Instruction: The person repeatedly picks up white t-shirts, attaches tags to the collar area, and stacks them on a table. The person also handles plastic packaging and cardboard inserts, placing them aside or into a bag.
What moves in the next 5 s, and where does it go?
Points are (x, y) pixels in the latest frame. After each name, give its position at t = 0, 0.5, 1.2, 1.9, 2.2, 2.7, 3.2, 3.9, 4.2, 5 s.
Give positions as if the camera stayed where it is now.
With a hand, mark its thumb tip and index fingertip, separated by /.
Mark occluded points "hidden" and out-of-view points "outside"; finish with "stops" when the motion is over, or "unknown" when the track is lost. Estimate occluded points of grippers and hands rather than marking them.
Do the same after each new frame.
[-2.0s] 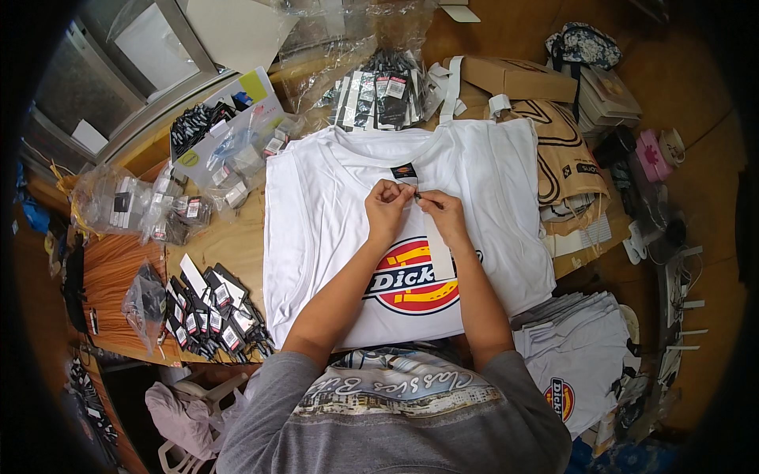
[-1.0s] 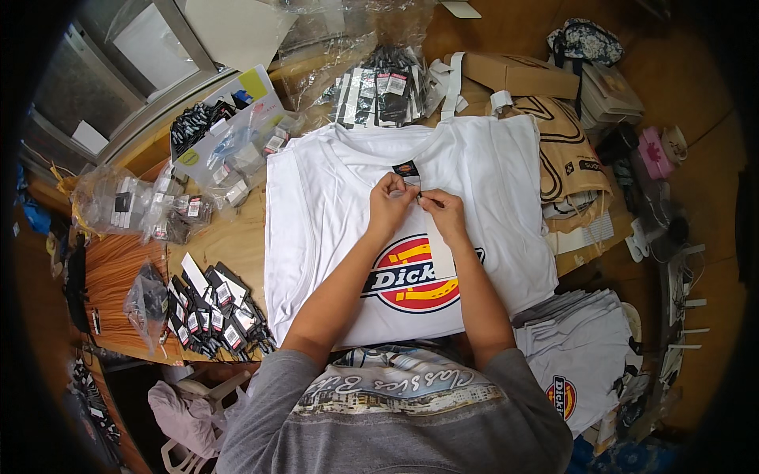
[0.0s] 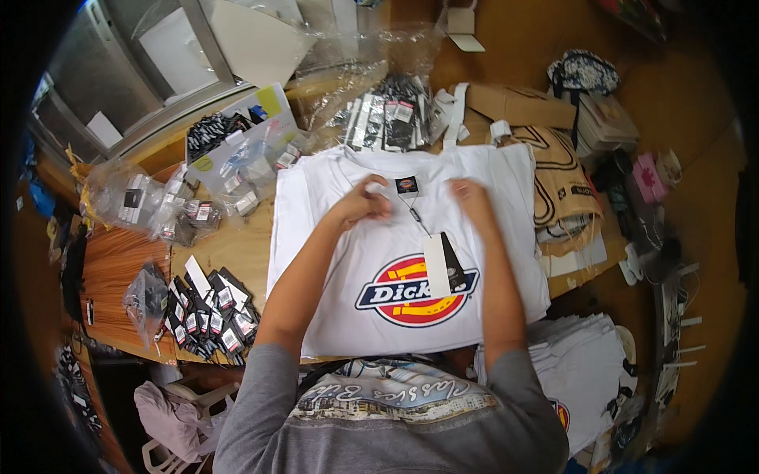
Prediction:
white Dickies t-shirt: (406, 258) (398, 254) (398, 261) (393, 296) stops
black and white hang tag: hidden hidden hidden (194, 271) (183, 268) (182, 272) (305, 291) (430, 310) (434, 278) (433, 282)
left hand: (385, 206)/(384, 189) (284, 178)/(280, 172) (239, 211)/(238, 203) (207, 288)/(210, 280) (204, 275)/(206, 269) (212, 279)/(207, 275) (323, 237)/(323, 238) (447, 269)/(447, 279) (403, 190)/(404, 184) (397, 183)/(395, 179)
right hand: (453, 189)/(450, 183) (508, 149)/(507, 141) (535, 168)/(534, 159) (480, 280)/(468, 267) (478, 274)/(468, 262) (420, 257)/(407, 249) (337, 250)/(326, 235) (511, 197)/(502, 197) (433, 181)/(428, 177) (417, 177)/(419, 176)

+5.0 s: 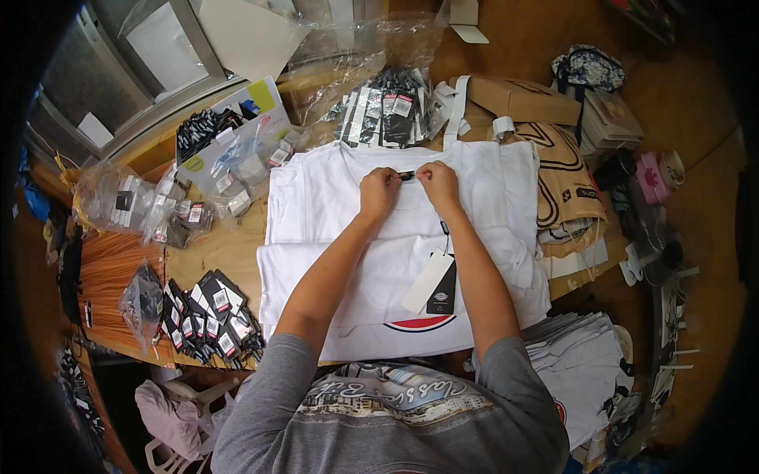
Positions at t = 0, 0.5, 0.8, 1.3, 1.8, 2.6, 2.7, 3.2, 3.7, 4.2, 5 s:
white Dickies t-shirt: (407, 213) (403, 216) (402, 215) (406, 218) (407, 224) (409, 230) (409, 232) (406, 237) (406, 217) (395, 207) (407, 214)
left hand: (398, 180)/(395, 177) (397, 184)/(397, 178) (393, 188)/(392, 183) (387, 200)/(386, 199) (411, 206)/(410, 203) (415, 216)/(412, 214) (415, 219)/(412, 216) (409, 231)/(407, 220) (386, 216)/(382, 211) (277, 173)/(276, 167) (301, 236)/(328, 217)
right hand: (419, 175)/(420, 174) (402, 188)/(403, 192) (406, 185)/(409, 190) (422, 223)/(425, 219) (422, 220)/(422, 211) (420, 224)/(422, 215) (420, 226)/(420, 217) (416, 232)/(416, 224) (464, 186)/(460, 183) (528, 145)/(532, 137) (563, 176)/(564, 170)

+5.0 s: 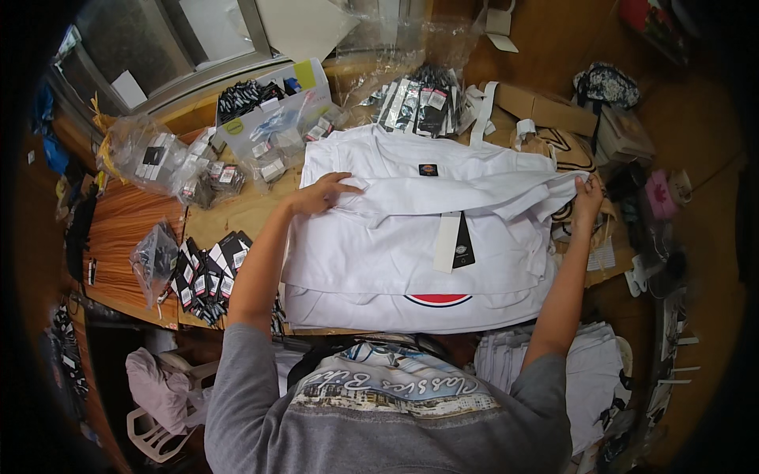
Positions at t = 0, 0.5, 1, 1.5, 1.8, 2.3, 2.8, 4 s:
white Dickies t-shirt: (433, 199) (435, 207) (432, 249) (413, 256) stops
white Dickies t-shirt: (417, 160) (417, 160) (417, 160) (417, 160) (417, 160) (417, 160) (417, 160) (428, 197)
black and white hang tag: hidden hidden hidden (247, 252) (244, 248) (278, 258) (394, 314) (434, 280)
left hand: (330, 208)/(360, 191) (284, 169)/(286, 160) (287, 252)/(276, 237) (234, 264)/(249, 249) (245, 270)/(248, 259) (297, 209)/(291, 208) (436, 264)/(433, 258) (424, 176)/(421, 173)
right hand: (578, 177)/(579, 172) (594, 211)/(598, 202) (606, 260)/(611, 251) (474, 252)/(479, 225) (476, 250)/(480, 225) (340, 234)/(340, 206) (470, 179)/(464, 173) (440, 171)/(443, 170)

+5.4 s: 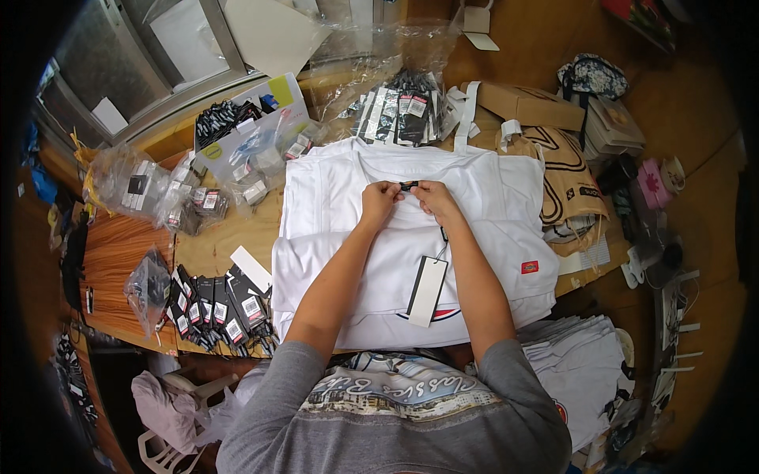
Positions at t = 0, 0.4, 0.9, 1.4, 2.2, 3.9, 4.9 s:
black and white hang tag: (427, 290) (427, 291) (427, 291) (427, 290) (429, 291) (429, 296) (418, 317)
left hand: (397, 188)/(398, 190) (399, 192)/(397, 186) (402, 191)/(395, 195) (401, 191)/(399, 196) (407, 212)/(407, 211) (417, 229)/(415, 225) (285, 168)/(281, 164)
right hand: (411, 189)/(410, 194) (407, 190)/(408, 195) (410, 188)/(410, 195) (408, 189)/(410, 196) (424, 228)/(425, 223) (422, 233)/(422, 231) (535, 167)/(544, 160)

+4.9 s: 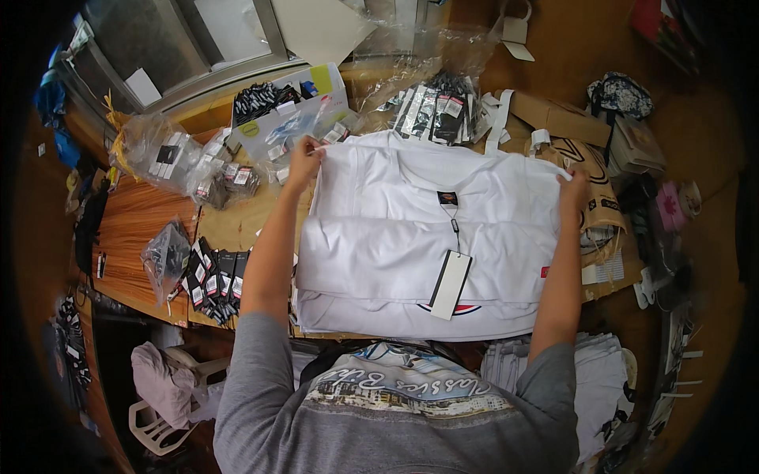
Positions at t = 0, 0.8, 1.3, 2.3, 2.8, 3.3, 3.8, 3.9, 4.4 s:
white Dickies t-shirt: (436, 206) (431, 256) stops
black and white hang tag: (282, 246) (282, 246) (274, 235) (410, 284) (467, 273) (466, 277) stops
left hand: (327, 152)/(323, 148) (273, 243)/(275, 240) (287, 247)/(295, 236) (424, 257)/(433, 248) (439, 193)/(441, 187) (434, 185)/(432, 182) (431, 186)/(430, 183) stops
right hand: (565, 181)/(574, 176) (581, 282)/(577, 276) (553, 247)/(549, 238) (499, 201)/(486, 198) (467, 193)/(465, 192) (467, 186)/(467, 187) (449, 182)/(450, 182) (445, 184)/(444, 186) (442, 190)/(441, 196)

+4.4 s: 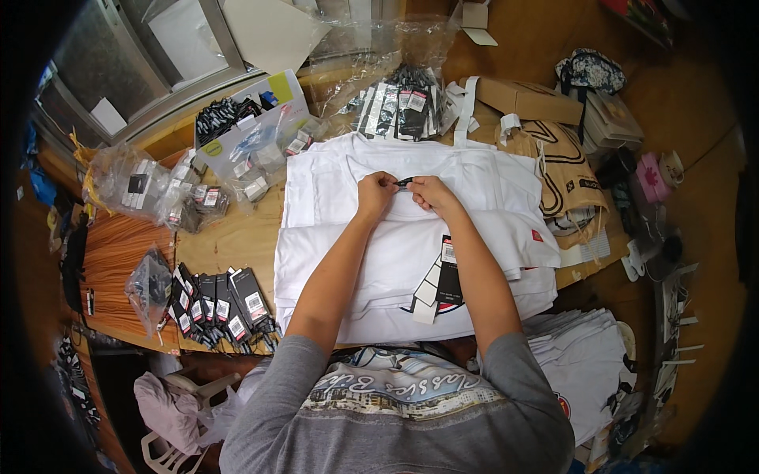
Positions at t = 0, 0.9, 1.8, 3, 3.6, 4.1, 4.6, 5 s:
white Dickies t-shirt: (406, 204) (407, 209) (409, 209) (411, 209) (407, 201) (415, 235) (387, 250) (387, 250)
black and white hang tag: (442, 275) (448, 261) (445, 260) (446, 269) stops
left hand: (393, 187)/(393, 182) (381, 208)/(384, 201) (406, 206)/(402, 200) (332, 172)/(333, 161) (294, 179)/(290, 155) (268, 245)/(265, 238) (213, 267)/(222, 261) (256, 308)/(260, 297)
right hand: (408, 185)/(408, 191) (425, 210)/(431, 207) (418, 212)/(416, 205) (504, 161)/(504, 156) (522, 162)/(523, 145) (578, 250)/(578, 241) (492, 242)/(494, 217) (476, 245)/(476, 220)

